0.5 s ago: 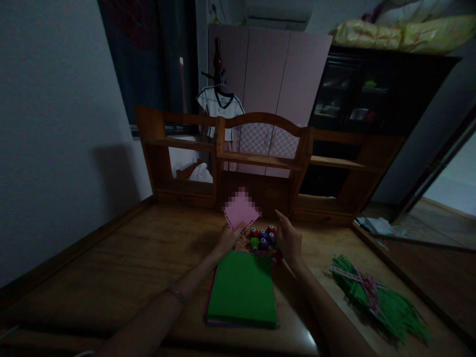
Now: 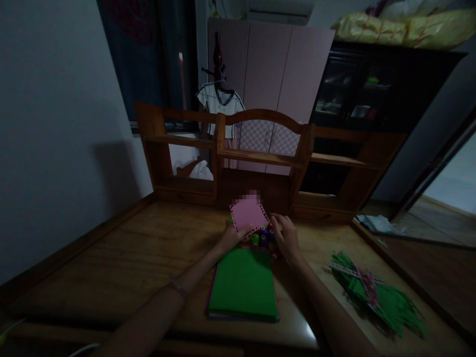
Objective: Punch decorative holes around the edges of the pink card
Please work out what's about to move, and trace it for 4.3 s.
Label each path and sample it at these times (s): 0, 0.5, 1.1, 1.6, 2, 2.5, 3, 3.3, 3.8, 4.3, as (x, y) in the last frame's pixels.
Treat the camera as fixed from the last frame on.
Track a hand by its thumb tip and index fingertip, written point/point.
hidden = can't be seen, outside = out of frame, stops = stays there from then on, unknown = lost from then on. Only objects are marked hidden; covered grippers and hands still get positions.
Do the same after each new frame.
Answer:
pink card with punched edges: (248, 214) (250, 216) (250, 214) (253, 211) (255, 208) (256, 208) (255, 208) (256, 208) (258, 205) (251, 210)
left hand: (254, 228)/(253, 221) (248, 219)/(252, 224) (239, 214)/(238, 228) (241, 216)/(242, 222) (243, 219)/(242, 220) (244, 220)/(242, 219) (243, 221)/(242, 219) (244, 221)/(243, 219) (248, 220)/(250, 225) (256, 229)/(255, 229)
right hand: (275, 221)/(270, 216) (270, 224)/(267, 225) (271, 223)/(268, 224) (274, 222)/(271, 222) (276, 221)/(273, 215) (276, 221)/(273, 214) (277, 221)/(274, 214) (275, 221)/(273, 216) (272, 222)/(271, 221) (267, 224)/(266, 224)

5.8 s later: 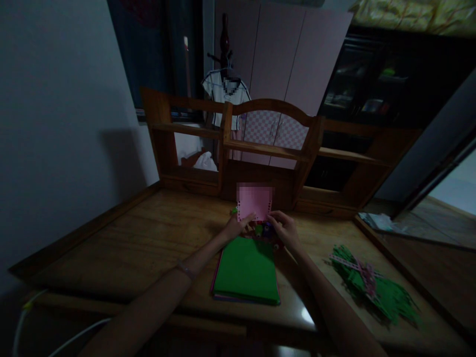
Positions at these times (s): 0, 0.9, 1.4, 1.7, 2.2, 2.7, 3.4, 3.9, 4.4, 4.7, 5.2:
pink card with punched edges: (254, 202) (251, 199) (251, 200) (251, 200) (251, 200) (250, 199) (251, 198) (245, 197) (249, 198) (249, 197) (250, 194)
left hand: (255, 214)/(256, 222) (252, 212)/(251, 220) (252, 212)/(251, 220) (251, 211)/(251, 219) (251, 212)/(251, 220) (252, 212)/(251, 220) (249, 208)/(252, 216) (253, 213)/(253, 213) (256, 214)/(256, 212) (256, 213)/(255, 216) (246, 206)/(247, 217)
right hand: (270, 217)/(267, 217) (298, 209)/(287, 211) (301, 208)/(289, 211) (301, 208)/(289, 211) (301, 208)/(289, 211) (301, 208)/(288, 211) (300, 209)/(288, 211) (270, 219)/(269, 214) (267, 223)/(266, 220) (268, 223)/(266, 220) (273, 217)/(273, 215)

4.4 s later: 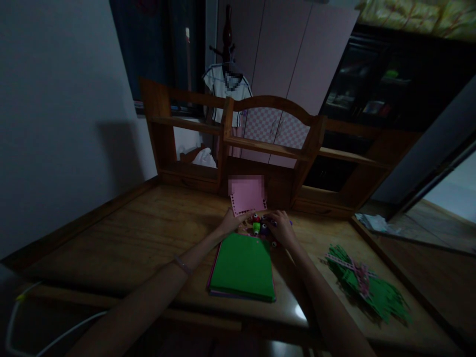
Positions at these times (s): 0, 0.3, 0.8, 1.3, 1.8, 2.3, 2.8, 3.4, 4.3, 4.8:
pink card with punched edges: (248, 195) (247, 195) (248, 191) (236, 190) (250, 192) (252, 195) (252, 195) (257, 197) (255, 202) (256, 202)
purple craft punch: (265, 220) (265, 220) (270, 214) (276, 206) (262, 211) (261, 212) (261, 212) (262, 214) (262, 219) (261, 219)
left hand: (254, 212)/(254, 210) (254, 211)/(252, 213) (244, 203)/(245, 214) (244, 203)/(247, 209) (252, 209)/(253, 217) (253, 209)/(255, 214) (253, 209)/(254, 217) (256, 212)/(258, 216) (256, 218)/(261, 216) (257, 220)/(261, 217)
right hand: (265, 221)/(264, 218) (265, 221)/(264, 218) (271, 215)/(271, 213) (276, 209)/(275, 206) (263, 217)/(262, 210) (263, 217)/(263, 210) (263, 217)/(262, 210) (264, 216)/(263, 212) (264, 215)/(262, 217) (264, 214)/(262, 218)

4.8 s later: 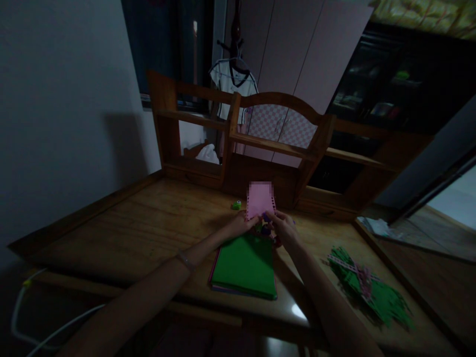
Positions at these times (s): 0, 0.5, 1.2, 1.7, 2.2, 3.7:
pink card with punched edges: (260, 200) (260, 197) (252, 190) (249, 192) (253, 193) (257, 197)
left hand: (261, 218)/(265, 215) (258, 209)/(262, 212) (253, 204)/(253, 210) (255, 207)/(256, 207) (256, 211)/(257, 210) (259, 212)/(260, 210)

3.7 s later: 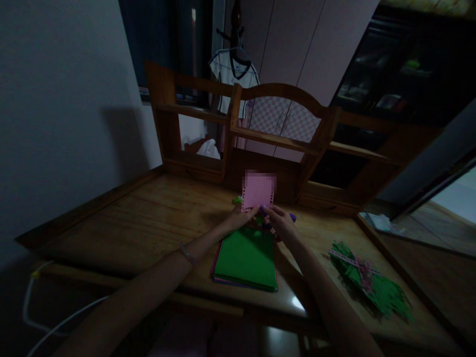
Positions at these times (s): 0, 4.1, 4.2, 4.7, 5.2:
pink card with punched edges: (258, 191) hidden (246, 186) stops
purple craft punch: (263, 210) hidden hidden (285, 207) (285, 207)
right hand: (266, 208)/(263, 209) (294, 204)/(293, 203) (297, 205)/(295, 204) (291, 210)/(288, 210) (287, 210)/(286, 211)

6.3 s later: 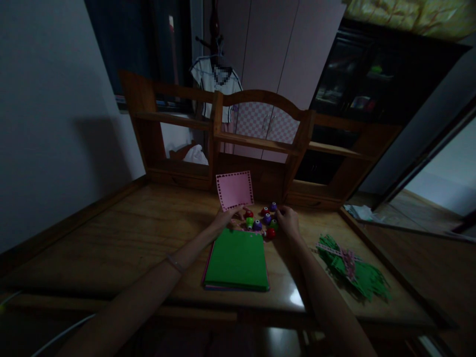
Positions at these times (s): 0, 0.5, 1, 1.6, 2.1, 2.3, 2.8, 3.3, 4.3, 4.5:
pink card with punched edges: (235, 190) (233, 191) (234, 191) (235, 191) (234, 191) (231, 189) (204, 187) (203, 189) (235, 191) (236, 191)
left hand: (244, 207)/(247, 209) (244, 206)/(247, 208) (245, 207)/(247, 209) (245, 208)/(248, 209) (244, 206)/(248, 209) (241, 204)/(246, 208) (222, 196)/(227, 197) (221, 198)/(224, 196) (245, 208)/(244, 210) (246, 209)/(244, 212)

